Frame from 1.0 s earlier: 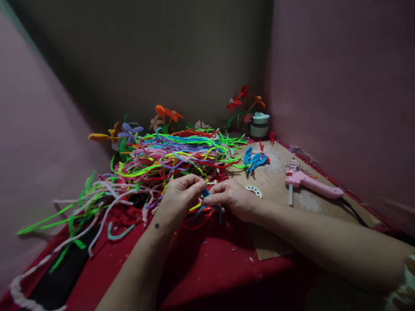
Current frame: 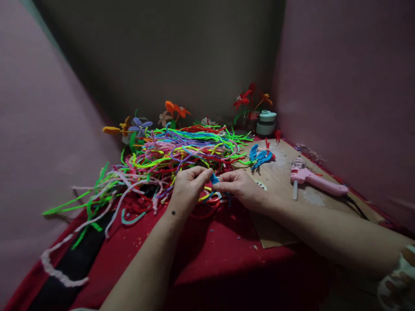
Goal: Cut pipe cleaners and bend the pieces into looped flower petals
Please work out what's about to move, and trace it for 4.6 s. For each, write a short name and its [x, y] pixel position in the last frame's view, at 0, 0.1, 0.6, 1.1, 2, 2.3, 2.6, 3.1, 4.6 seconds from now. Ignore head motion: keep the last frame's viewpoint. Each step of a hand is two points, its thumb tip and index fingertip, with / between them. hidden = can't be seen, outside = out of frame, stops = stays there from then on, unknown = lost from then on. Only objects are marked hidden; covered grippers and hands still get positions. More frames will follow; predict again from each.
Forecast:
blue pipe cleaner petal: [215, 180] [215, 181] [216, 179] [215, 183] [215, 178] [215, 182] [212, 181] [217, 180] [230, 165]
left hand: [215, 172]/[212, 182] [215, 172]/[210, 182] [216, 170]/[211, 180] [216, 175]/[208, 186] [216, 182]/[216, 182] [220, 178]/[215, 183] [220, 180]/[214, 186] [215, 176]/[214, 181] [227, 181]/[226, 186]
right hand: [213, 187]/[223, 193] [213, 188]/[223, 194] [215, 187]/[223, 195] [214, 191]/[224, 198] [214, 185]/[220, 193] [214, 190]/[221, 197] [214, 191]/[222, 200] [213, 186]/[222, 195] [223, 169]/[231, 174]

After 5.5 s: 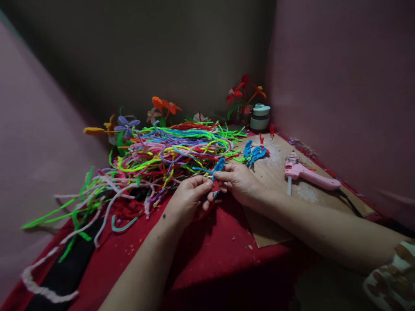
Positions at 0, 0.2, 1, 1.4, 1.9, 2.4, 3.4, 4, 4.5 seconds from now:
blue pipe cleaner petal: [219, 167] [216, 170] [214, 171] [217, 174] [217, 175] [209, 170] [215, 173] [212, 172] [215, 171]
left hand: [216, 180]/[213, 189] [210, 176]/[209, 175] [213, 180]/[211, 180] [210, 182]/[214, 181] [210, 182]/[211, 184] [210, 176]/[205, 182] [214, 179]/[212, 188] [206, 175]/[204, 179] [206, 177]/[207, 179]
right hand: [212, 175]/[221, 179] [209, 177]/[219, 183] [212, 182]/[213, 181] [217, 184]/[220, 184] [216, 186]/[221, 186] [213, 171]/[214, 175] [217, 165]/[221, 173] [208, 177]/[213, 186] [208, 177]/[213, 183]

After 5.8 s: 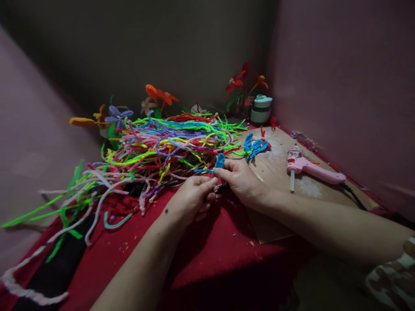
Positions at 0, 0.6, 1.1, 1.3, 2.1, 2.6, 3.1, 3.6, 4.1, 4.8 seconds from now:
blue pipe cleaner petal: [219, 162] [214, 165] [208, 170] [205, 175] [206, 182] [213, 165] [216, 168] [222, 161] [218, 163] [217, 165]
left hand: [221, 180]/[215, 190] [203, 171]/[201, 176] [205, 171]/[202, 166] [209, 177]/[207, 180] [204, 172]/[204, 176] [204, 170]/[201, 172] [218, 186]/[216, 188] [215, 178]/[207, 182] [221, 179]/[211, 169] [214, 175]/[209, 173]
right hand: [212, 172]/[219, 177] [208, 174]/[217, 181] [207, 179]/[217, 184] [207, 187]/[216, 192] [206, 190]/[217, 197] [209, 175]/[215, 176] [210, 174]/[217, 180] [214, 165]/[225, 169] [212, 168]/[220, 172] [211, 171]/[217, 178]

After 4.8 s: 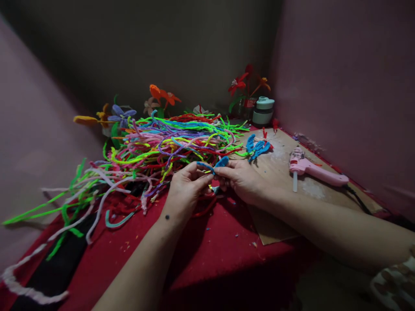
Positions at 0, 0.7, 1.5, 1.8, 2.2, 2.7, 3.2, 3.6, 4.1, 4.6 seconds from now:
left hand: [217, 175]/[212, 172] [216, 174]/[212, 173] [212, 179]/[208, 185] [216, 179]/[211, 187] [211, 179]/[211, 184] [208, 174]/[213, 188] [215, 180]/[215, 184] [215, 178]/[219, 190] [216, 177]/[219, 187] [220, 178]/[215, 184]
right hand: [214, 171]/[221, 178] [215, 174]/[220, 179] [214, 175]/[216, 179] [215, 174]/[220, 180] [214, 172]/[222, 177] [214, 171]/[220, 178] [215, 170]/[231, 173] [215, 170]/[223, 176] [213, 172]/[213, 172] [214, 166]/[214, 169]

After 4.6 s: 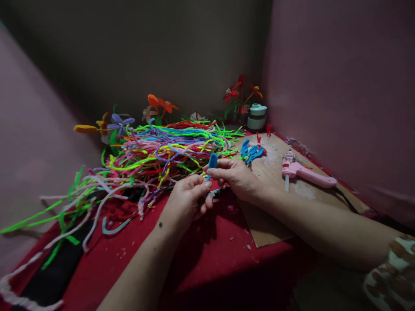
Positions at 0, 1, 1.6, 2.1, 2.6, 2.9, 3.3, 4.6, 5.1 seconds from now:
blue pipe cleaner petal: [212, 164] [206, 170] [249, 139] [246, 134] [245, 148] stops
purple pipe cleaner: [172, 158] [172, 158] [172, 158] [172, 158] [172, 158] [172, 158] [172, 158] [175, 154] [180, 163]
left hand: [214, 182]/[210, 189] [207, 179]/[204, 186] [251, 146]/[243, 154] [248, 140]/[242, 146] [240, 152]/[237, 161] [219, 173]/[220, 178] [186, 165]/[189, 156] [166, 158]/[167, 157] [173, 167]/[174, 174]
right hand: [208, 172]/[208, 174] [212, 166]/[206, 165] [194, 237]/[209, 233] [200, 218]/[217, 218] [202, 221]/[214, 224] [201, 223]/[218, 225] [199, 218]/[216, 222] [200, 216]/[215, 222] [200, 212]/[208, 222]

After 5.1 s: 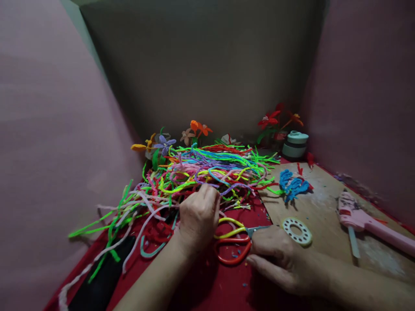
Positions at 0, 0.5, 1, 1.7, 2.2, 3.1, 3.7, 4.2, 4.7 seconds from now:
purple pipe cleaner: [224, 192] [225, 194] [221, 195] [266, 206] [255, 199] [265, 188] [251, 228] [283, 156] [277, 187]
scissors with red and yellow handles: [246, 232] [246, 232] [246, 232] [246, 232] [246, 232] [246, 232] [246, 232] [250, 233] [236, 221]
left hand: [216, 196]/[216, 202] [216, 200]/[217, 204] [212, 191]/[208, 199] [245, 225]/[245, 228] [224, 206]/[223, 210] [235, 210]/[236, 212] [237, 219]/[235, 221] [239, 230]/[237, 228] [231, 230]/[234, 221]
right hand: [250, 258]/[256, 272] [250, 258]/[255, 270] [250, 259]/[255, 269] [257, 213]/[250, 219] [265, 192]/[260, 192] [262, 198]/[254, 207] [255, 229]/[248, 234] [274, 195]/[268, 193] [267, 202]/[268, 202]

